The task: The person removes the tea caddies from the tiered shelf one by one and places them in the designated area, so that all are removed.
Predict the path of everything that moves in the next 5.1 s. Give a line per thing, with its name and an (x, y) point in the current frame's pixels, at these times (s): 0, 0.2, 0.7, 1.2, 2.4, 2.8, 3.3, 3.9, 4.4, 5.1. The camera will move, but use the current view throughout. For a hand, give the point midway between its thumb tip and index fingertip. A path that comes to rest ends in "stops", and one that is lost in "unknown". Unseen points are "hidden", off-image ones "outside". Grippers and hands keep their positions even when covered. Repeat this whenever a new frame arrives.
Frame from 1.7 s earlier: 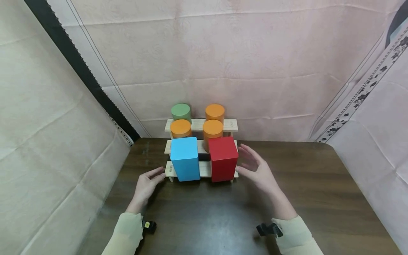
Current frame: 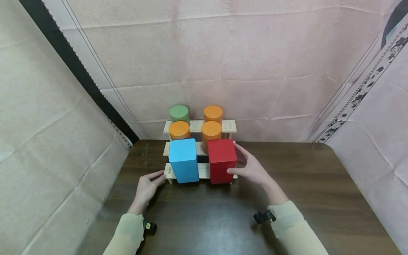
red square tea caddy: (222, 161) (222, 161) (222, 162) (228, 160) (260, 147) (255, 141) (251, 141) stops
right hand: (228, 155) (228, 155) (228, 156) (235, 155) (268, 141) (262, 134) (257, 134) stops

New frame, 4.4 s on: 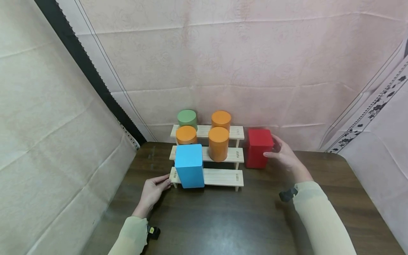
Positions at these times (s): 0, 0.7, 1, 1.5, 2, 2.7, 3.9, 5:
right hand: (265, 143) (266, 144) (266, 144) (266, 145) (266, 144) (275, 144) (268, 159) (213, 168)

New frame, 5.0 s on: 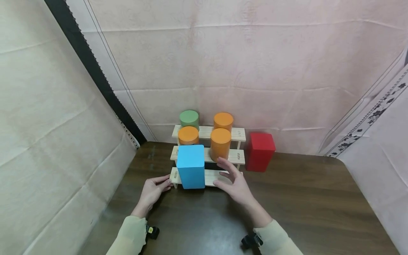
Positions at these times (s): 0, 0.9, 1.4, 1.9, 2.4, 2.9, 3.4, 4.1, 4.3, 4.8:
right hand: (215, 168) (200, 162) (199, 162) (199, 162) (199, 163) (199, 163) (199, 165) (200, 166) stops

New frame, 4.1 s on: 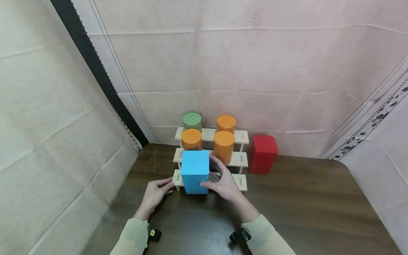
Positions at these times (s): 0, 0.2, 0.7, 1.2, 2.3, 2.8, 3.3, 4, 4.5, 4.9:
blue square tea caddy: (195, 172) (196, 172) (198, 172) (201, 172) (219, 174) (232, 175) (251, 182) (268, 182) (279, 182) (284, 180)
right hand: (203, 168) (204, 168) (205, 168) (209, 169) (227, 170) (240, 173) (261, 179) (279, 181) (289, 182) (295, 180)

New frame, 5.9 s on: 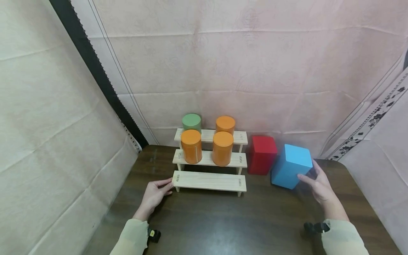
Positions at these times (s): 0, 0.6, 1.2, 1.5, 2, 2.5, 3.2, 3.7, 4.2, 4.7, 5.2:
blue square tea caddy: (291, 166) (291, 160) stops
right hand: (301, 164) (299, 156) (297, 154) (297, 154) (297, 155) (297, 154) (299, 155) (301, 159) (311, 165) (310, 168) (307, 169)

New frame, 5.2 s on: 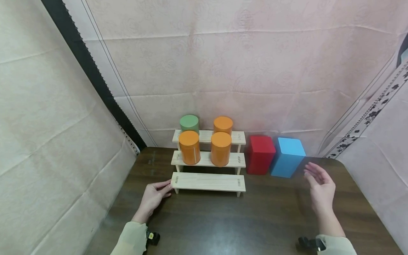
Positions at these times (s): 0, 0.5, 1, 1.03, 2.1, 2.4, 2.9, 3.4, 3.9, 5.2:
right hand: (305, 168) (296, 168) (287, 167) (286, 167) (270, 163) (261, 162) (245, 160) (235, 154) (225, 151) (220, 146)

